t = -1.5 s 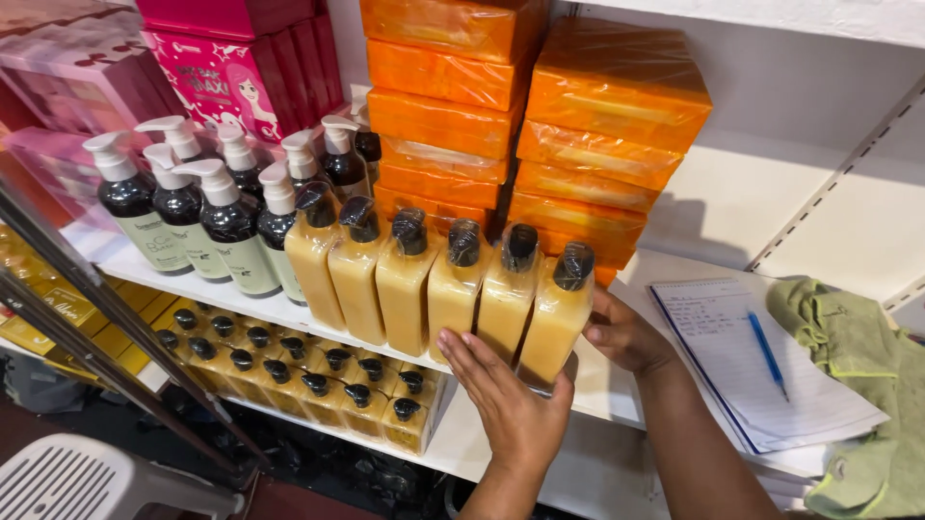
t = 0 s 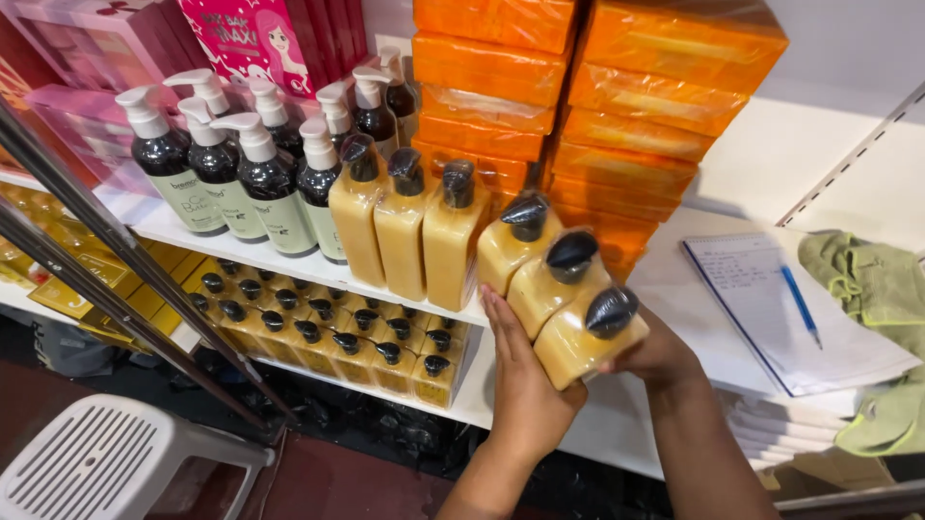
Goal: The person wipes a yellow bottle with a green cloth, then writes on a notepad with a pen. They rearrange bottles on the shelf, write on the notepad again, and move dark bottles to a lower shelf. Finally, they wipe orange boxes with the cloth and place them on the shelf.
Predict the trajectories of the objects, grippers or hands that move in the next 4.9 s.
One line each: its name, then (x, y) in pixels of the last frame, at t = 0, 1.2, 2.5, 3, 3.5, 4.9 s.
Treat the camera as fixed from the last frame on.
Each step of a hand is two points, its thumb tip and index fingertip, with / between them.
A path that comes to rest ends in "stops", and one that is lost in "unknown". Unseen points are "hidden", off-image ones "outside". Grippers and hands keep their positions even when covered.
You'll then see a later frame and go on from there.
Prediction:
bunch of three yellow pump bottles: (556, 296) (505, 381) (506, 334) (483, 345) hidden hidden
pair of yellow pump bottles: (429, 240) (429, 240) (429, 240) (429, 240) (429, 240) (383, 321)
left hand: (576, 372)/(491, 293) (507, 431)/(480, 361) (478, 428)/(474, 398) (459, 406)/(464, 389) (427, 323)/(356, 282) (445, 400)/(390, 342)
right hand: (607, 371)/(578, 275) (496, 425)/(525, 373) (500, 338)/(519, 316) (493, 358)/(518, 349) (490, 310)/(503, 283) (458, 405)/(481, 314)

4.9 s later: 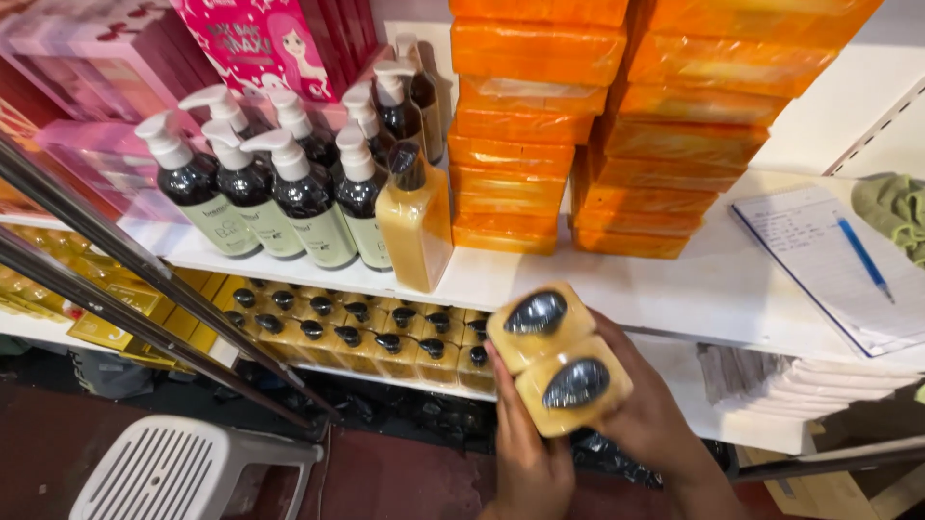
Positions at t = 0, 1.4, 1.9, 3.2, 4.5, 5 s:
pair of yellow pump bottles: (558, 361) (540, 352) (521, 340) stops
single yellow pump bottle: (415, 224) (415, 224) (415, 224) (542, 365) (531, 386) (521, 382)
left hand: (555, 409)/(491, 357) (533, 412)/(523, 402) (494, 382)/(479, 360) (502, 394)/(494, 351) (475, 388)/(492, 394) (555, 415)/(572, 422)
right hand: (573, 414)/(576, 315) (538, 374)/(562, 342) (539, 382)/(563, 361) (525, 388)/(561, 334) (531, 404)/(559, 379) (619, 402)/(618, 389)

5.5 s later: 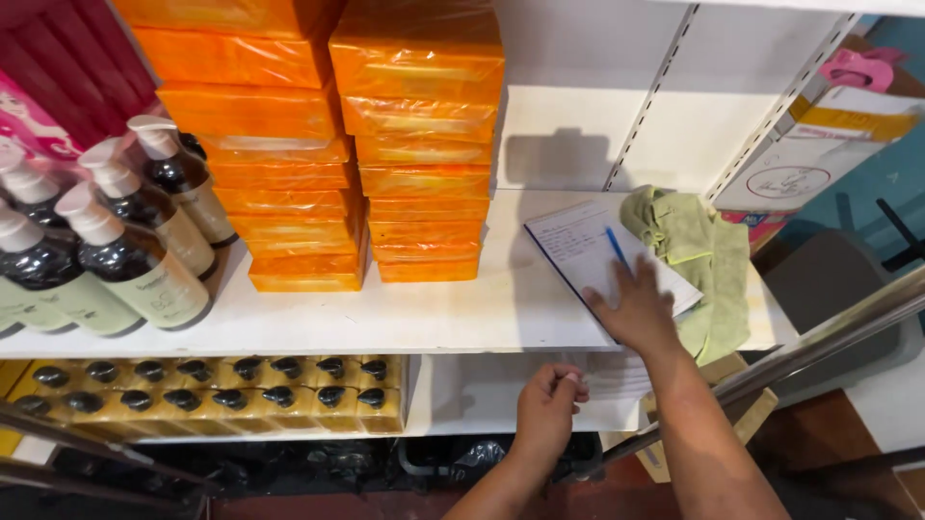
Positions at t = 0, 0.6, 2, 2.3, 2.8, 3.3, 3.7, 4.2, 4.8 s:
spiral notepad: (604, 257) (590, 355) outside outside outside outside outside outside outside
blue pen: (619, 251) (601, 350) (360, 419) (381, 433) (316, 409) (257, 403) (193, 402) (120, 402) (51, 415)
left hand: (573, 376)/(584, 377) (578, 385)/(589, 369) outside/(146, 494) outside/(143, 499) outside/(157, 519) outside/(66, 517) outside outside outside
right hand: (592, 287)/(625, 253) (587, 414)/(605, 368) (369, 457)/(379, 435) (387, 466)/(402, 444) (328, 445)/(335, 431) (268, 437)/(273, 422) (201, 436)/(206, 431) (128, 437)/(142, 424) (69, 449)/(84, 440)

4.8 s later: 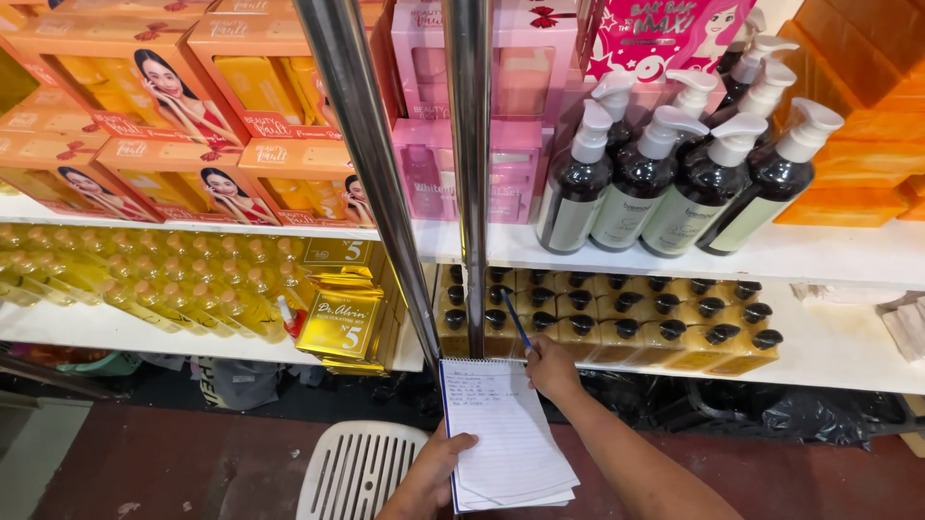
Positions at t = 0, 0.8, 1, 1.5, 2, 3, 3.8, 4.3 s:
spiral notepad: (500, 435) (515, 429) (516, 424) (507, 432) (497, 443) (487, 443) (494, 439) (488, 450)
blue pen: (516, 321) (532, 303) (522, 309) (530, 286) (529, 263) hidden hidden hidden
left hand: (475, 437)/(476, 414) (489, 444)/(476, 422) (491, 441)/(479, 414) (480, 445)/(472, 414) (467, 453)/(465, 426) (456, 471)/(458, 440) (464, 455)/(468, 429) (457, 460)/(461, 433)
right hand: (527, 350)/(526, 344) (538, 321)/(537, 320) (533, 331)/(532, 332) (533, 303)/(533, 296) (535, 277)/(537, 271) (515, 259)/(518, 263) (510, 292)/(509, 281) (514, 322)/(509, 310)

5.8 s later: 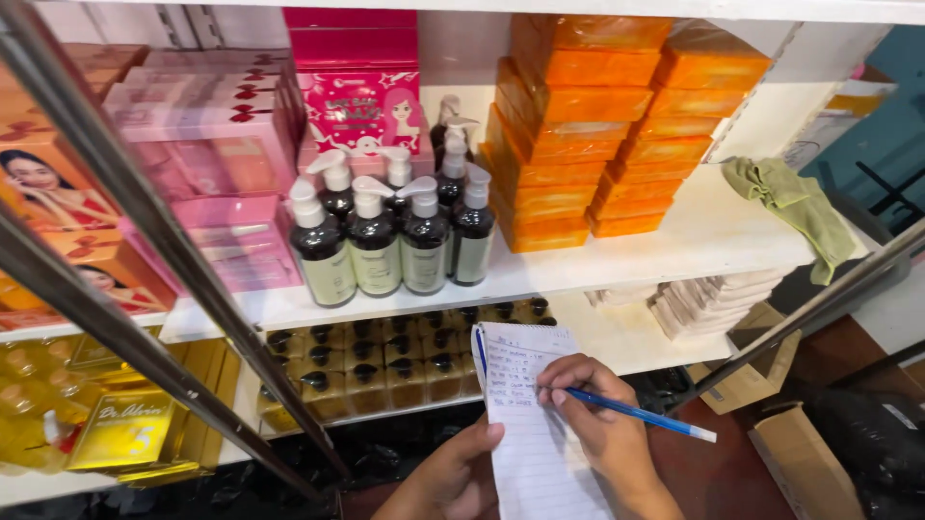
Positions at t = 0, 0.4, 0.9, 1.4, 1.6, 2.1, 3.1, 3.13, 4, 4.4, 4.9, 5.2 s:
spiral notepad: (542, 426) (565, 381) (566, 299) (582, 265) (591, 259) (614, 257) (608, 258) (608, 258) (593, 259) (581, 264) (577, 264) (600, 274)
blue pen: (636, 413) (662, 333) (662, 253) (671, 218) (682, 217) (715, 211) (708, 213) (708, 215) (696, 212) (682, 209) (671, 234) (712, 221)
left hand: (497, 436)/(536, 400) (537, 394)/(563, 366) (537, 316)/(565, 289) (558, 285)/(582, 260) (570, 282)/(588, 255) (595, 285)/(609, 253) (595, 290)/(603, 263) (594, 290)/(602, 264) (575, 296)/(586, 262) (558, 297)/(572, 269) (551, 293)/(567, 266) (571, 294)/(586, 280)
right hand: (556, 394)/(560, 389) (582, 338)/(596, 329) (577, 249)/(604, 266) (594, 221)/(617, 238) (606, 215)/(628, 232) (633, 216)/(660, 229) (627, 216)/(653, 229) (627, 216)/(653, 229) (616, 215)/(643, 228) (605, 211)/(629, 226) (595, 217)/(622, 235) (686, 189)/(678, 177)

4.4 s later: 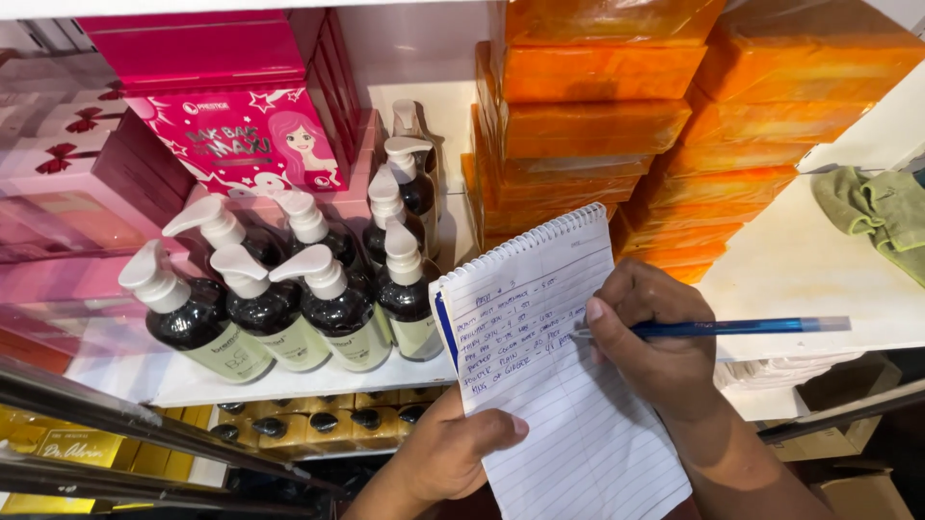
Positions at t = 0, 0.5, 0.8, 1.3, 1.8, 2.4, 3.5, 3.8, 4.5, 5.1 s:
spiral notepad: (556, 368) (549, 368) (593, 370) (634, 345) (606, 364) (529, 463) (433, 412) (426, 419) (395, 419) (373, 451)
blue pen: (726, 328) (700, 364) (781, 347) (807, 370) (806, 329) (586, 420) (482, 416) hidden hidden hidden
left hand: (508, 429)/(546, 366) (498, 423)/(539, 360) (541, 404)/(574, 370) (588, 371)/(598, 336) (597, 406)/(584, 376) (500, 471)/(513, 453) (422, 437)/(417, 383) (422, 447)/(419, 399) (408, 437)/(395, 403) (351, 320)/(311, 271)
right hand: (592, 308)/(629, 338) (577, 311)/(618, 344) (740, 282)/(730, 252) (715, 357)/(699, 345) (736, 284)/(707, 277) (617, 410)/(598, 408) (487, 447)/(491, 417) (446, 409)/(440, 390) (415, 427)/(413, 412) (385, 301)/(418, 242)

